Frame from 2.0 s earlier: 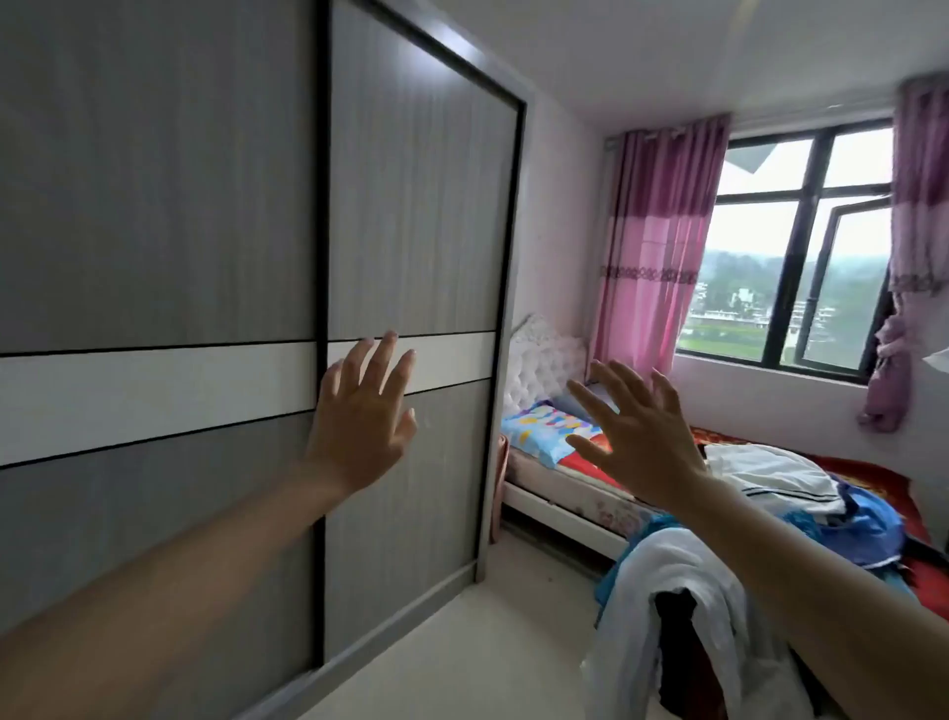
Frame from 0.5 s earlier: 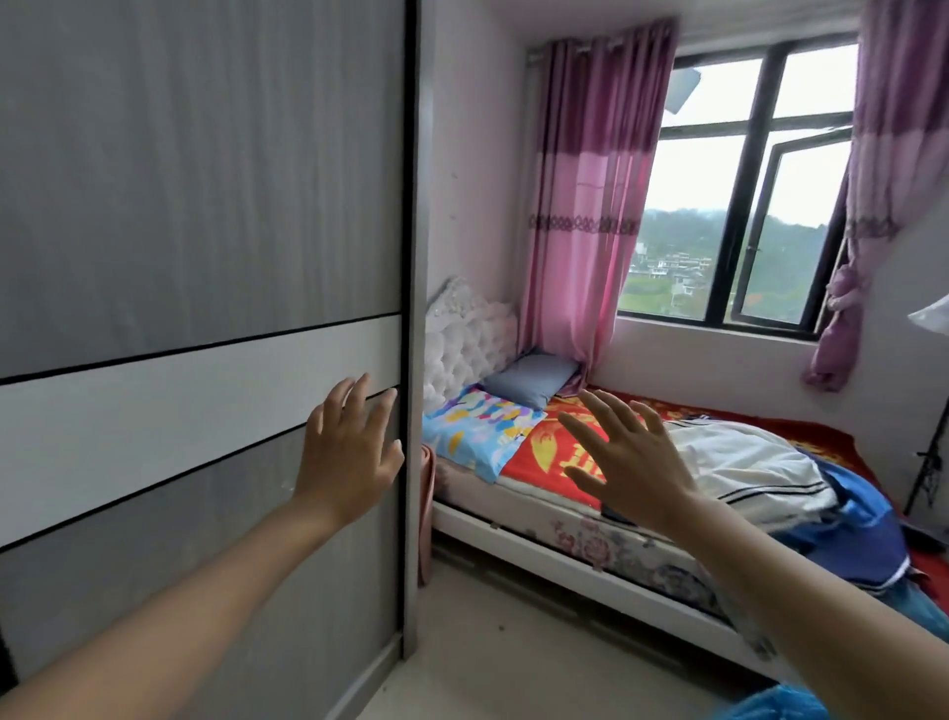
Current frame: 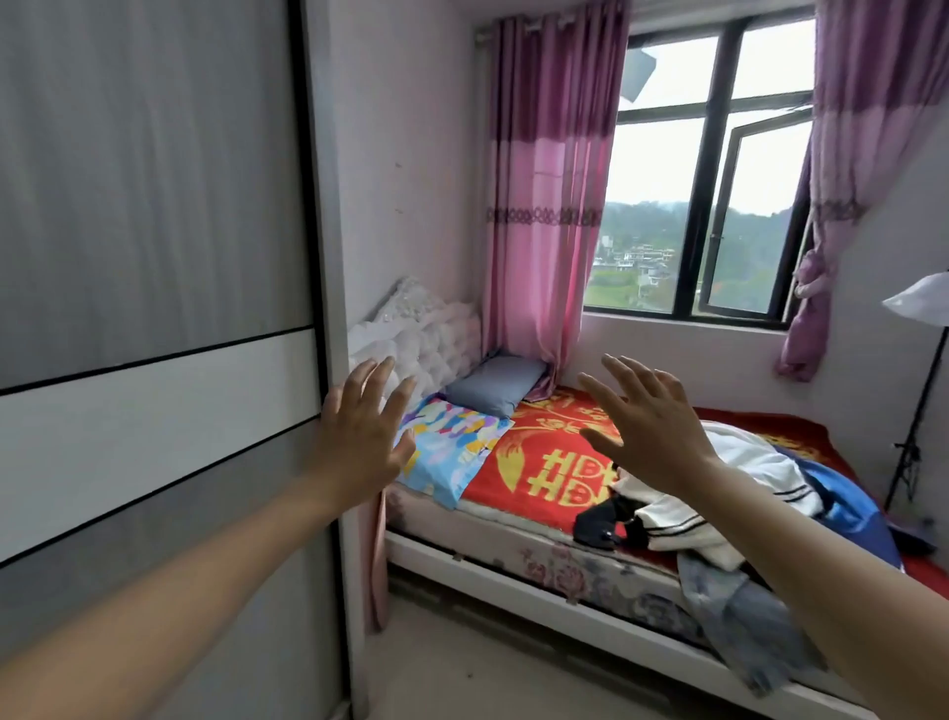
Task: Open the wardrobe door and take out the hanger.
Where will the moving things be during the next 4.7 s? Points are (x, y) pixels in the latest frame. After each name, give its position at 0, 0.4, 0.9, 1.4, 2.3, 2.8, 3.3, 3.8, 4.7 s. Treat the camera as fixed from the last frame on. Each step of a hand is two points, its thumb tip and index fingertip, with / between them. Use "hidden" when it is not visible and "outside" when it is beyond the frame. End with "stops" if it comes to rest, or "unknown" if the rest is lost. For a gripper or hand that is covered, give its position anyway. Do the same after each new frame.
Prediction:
grey sliding wardrobe door with white stripe: (163, 364) (163, 364) (163, 364) (163, 364) (153, 329) (153, 341) (92, 352) outside outside
left hand: (398, 449)/(398, 401) (400, 421)/(388, 402) (343, 374)/(325, 372) (240, 364)/(202, 359) (211, 355)/(166, 340) (210, 357)/(167, 339) (161, 369)/(124, 338) (42, 393)/outside outside
right hand: (583, 429)/(586, 372) (555, 434)/(554, 390) (467, 386)/(461, 353) (334, 364)/(320, 338) (267, 341)/(270, 308) (263, 341)/(268, 309) (228, 351)/(235, 314) (152, 366)/(154, 324) outside

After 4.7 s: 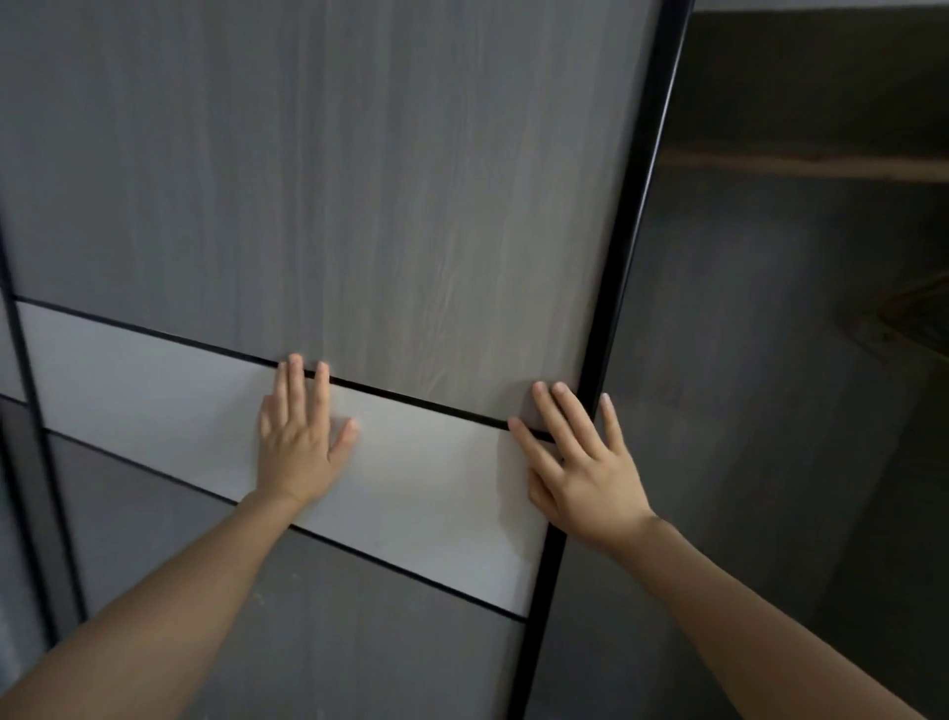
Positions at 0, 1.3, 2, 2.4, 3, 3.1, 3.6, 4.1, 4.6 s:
grey sliding wardrobe door with white stripe: (297, 349) (78, 319) hidden hidden hidden hidden hidden hidden hidden
light pink hanger: outside outside outside outside outside outside (908, 328) (830, 556) outside
left hand: (355, 418)/(318, 367) (344, 440)/(310, 399) (701, 490)/(697, 447) (744, 466)/(739, 427) (763, 405)/(749, 361) (770, 398)/(757, 357) (760, 395)/(746, 354) (759, 480)/(760, 451) outside
right hand: (539, 455)/(526, 412) (427, 432)/(388, 381) outside outside outside outside outside outside unknown

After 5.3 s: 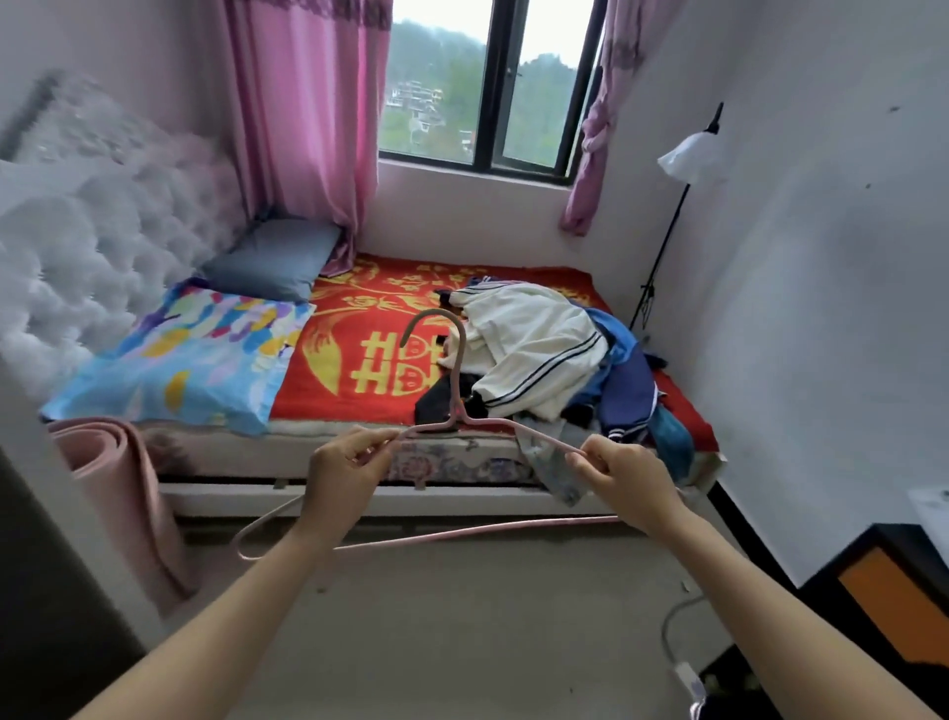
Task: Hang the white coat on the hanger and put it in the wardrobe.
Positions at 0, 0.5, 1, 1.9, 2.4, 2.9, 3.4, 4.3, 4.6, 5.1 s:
light pink hanger: (457, 468) (540, 367) (612, 340) (595, 292) (648, 320) (653, 324) (621, 323) (608, 255) (579, 232) (568, 264)
white jacket with navy collar and stripes: (522, 349) (522, 349) (522, 349) (522, 349) (522, 349) (522, 349) (522, 349) (547, 316) (535, 314) (519, 331)
left hand: (394, 447)/(398, 428) (496, 373)/(502, 360) (548, 361)/(552, 359) (546, 311)/(549, 300) (567, 307)/(567, 303) (585, 311)/(582, 309) (561, 308)/(557, 306) (586, 287)/(577, 281) (554, 272)/(550, 258) (514, 253)/(515, 242)
right hand: (567, 452)/(582, 466) (588, 380)/(600, 392) (645, 351)/(652, 360) (601, 307)/(601, 313) (647, 333)/(649, 329) (643, 333)/(646, 335) (612, 335)/(615, 332) (600, 278)/(607, 269) (569, 261)/(574, 248) (546, 278)/(553, 274)

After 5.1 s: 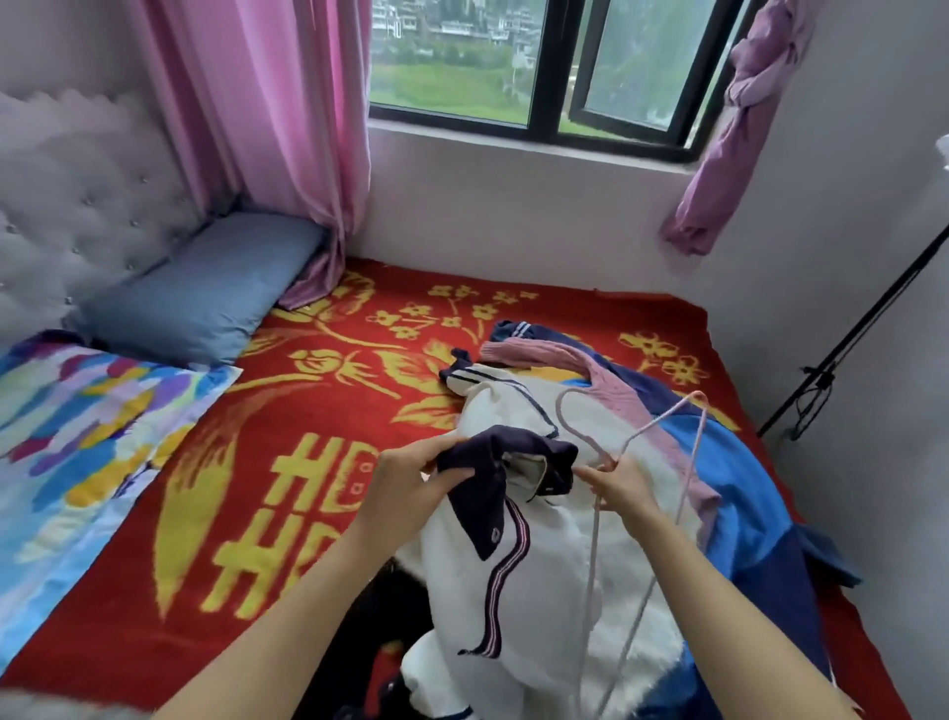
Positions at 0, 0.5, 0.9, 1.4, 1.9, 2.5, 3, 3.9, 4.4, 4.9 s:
light pink hanger: (630, 505) (562, 377) (629, 180) (510, 455) (474, 476) (483, 463) (549, 468) (482, 487) (465, 480) (386, 464)
white jacket with navy collar and stripes: (497, 572) (384, 510) (356, 388) (405, 547) (396, 574) (411, 587) (412, 589) (395, 567) (398, 568) (387, 557)
left hand: (463, 467)/(470, 430) (324, 369)/(328, 334) (212, 167)/(182, 86) (283, 494)/(286, 476) (273, 556)/(236, 551) (282, 538)/(290, 534) (293, 508)/(304, 517) (370, 490)/(382, 451) (413, 482)/(414, 453) (326, 460)/(337, 432)
right hand: (572, 472)/(590, 471) (546, 382)/(553, 367) (583, 191)/(599, 177) (500, 440)/(508, 433) (453, 471)/(464, 458) (475, 446)/(462, 445) (516, 465)/(511, 476) (470, 475)/(464, 485) (446, 455)/(450, 451) (606, 440)/(593, 433)

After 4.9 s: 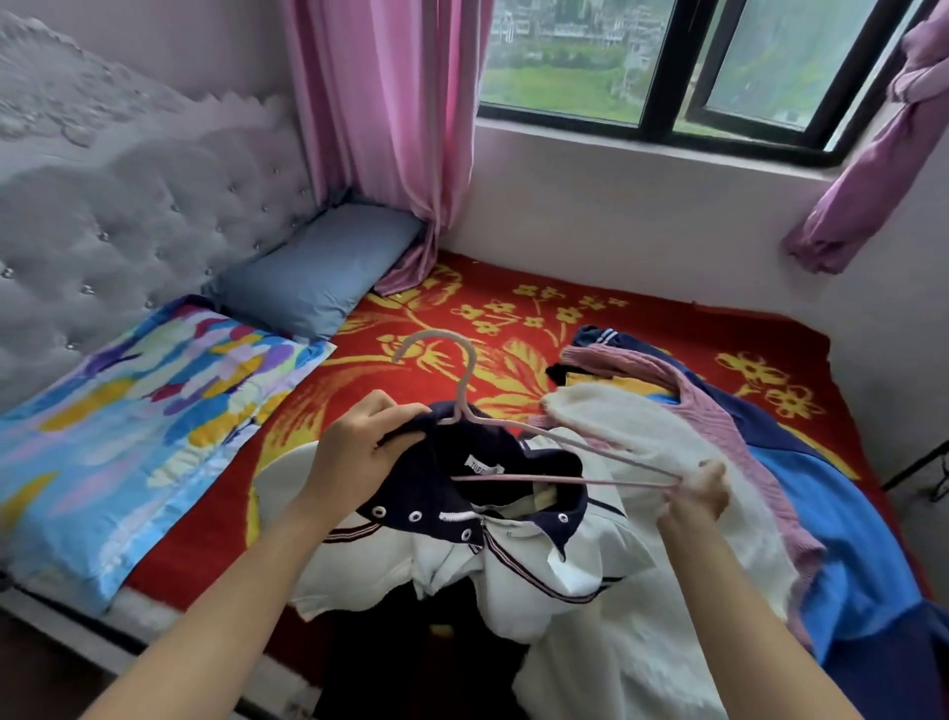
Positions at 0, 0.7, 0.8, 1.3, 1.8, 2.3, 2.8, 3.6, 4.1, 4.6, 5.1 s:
light pink hanger: (467, 448) (380, 446) (379, 447) (420, 440) (389, 398) (421, 440) (398, 432) (407, 423) (388, 401) (413, 430) (382, 456)
white jacket with navy collar and stripes: (452, 542) (454, 550) (456, 549) (471, 530) (450, 530) (480, 538) (457, 535) (476, 543) (435, 547) (433, 558) (438, 571)
left hand: (415, 433)/(428, 408) (351, 446)/(370, 417) (348, 449)/(367, 408) (393, 444)/(405, 418) (356, 405)/(363, 383) (388, 456)/(403, 424) (373, 438)/(384, 409) (397, 430)/(395, 418) (361, 413)/(370, 388) (379, 432)/(397, 405) (365, 478)/(364, 444)
right hand: (703, 465)/(688, 455) (630, 475)/(604, 458) (636, 473)/(606, 451) (669, 423)/(658, 400) (650, 421)/(631, 409) (671, 398)/(663, 378) (660, 405)/(647, 385) (687, 358)/(679, 353) (592, 399)/(585, 392) (594, 433)/(579, 423) (590, 416)/(584, 430)

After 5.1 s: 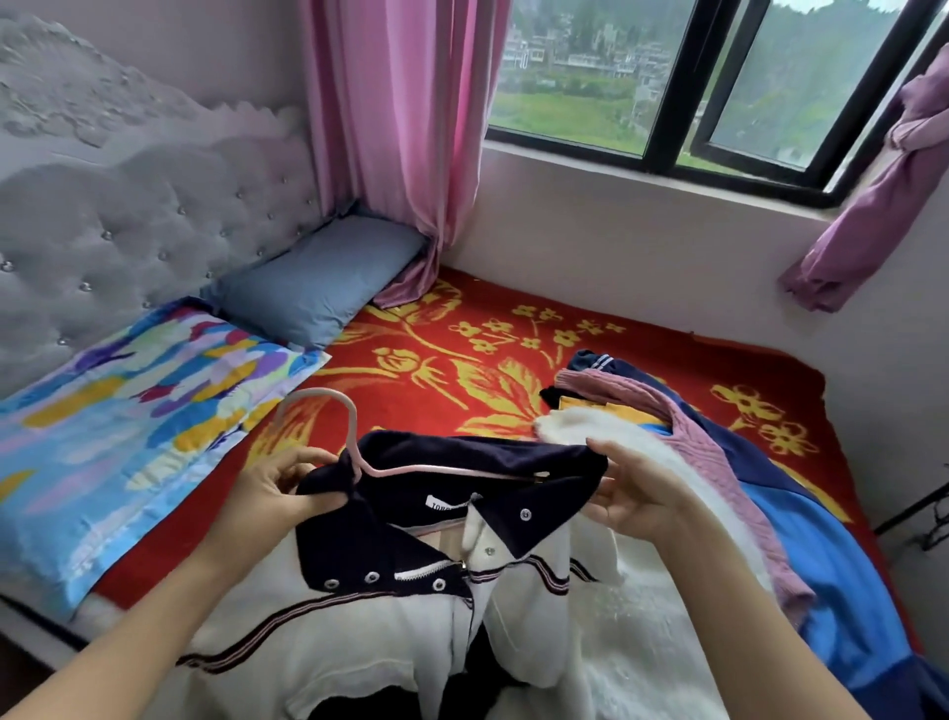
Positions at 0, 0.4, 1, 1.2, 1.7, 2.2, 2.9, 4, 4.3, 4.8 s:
light pink hanger: (359, 478) (344, 509) (382, 517) (463, 470) (434, 434) (175, 426) hidden hidden hidden hidden
white jacket with navy collar and stripes: (408, 601) (402, 636) (411, 640) (393, 623) (389, 607) (225, 650) hidden hidden hidden hidden
left hand: (341, 500)/(341, 464) (322, 528)/(331, 476) (343, 539)/(347, 488) (278, 518)/(291, 485) (299, 500)/(303, 452) outside unknown
right hand: (573, 446)/(566, 460) (559, 495)/(555, 503) (399, 498)/(392, 495) (462, 458)/(457, 466) (450, 414)/(450, 432) (182, 395)/(183, 411) unknown

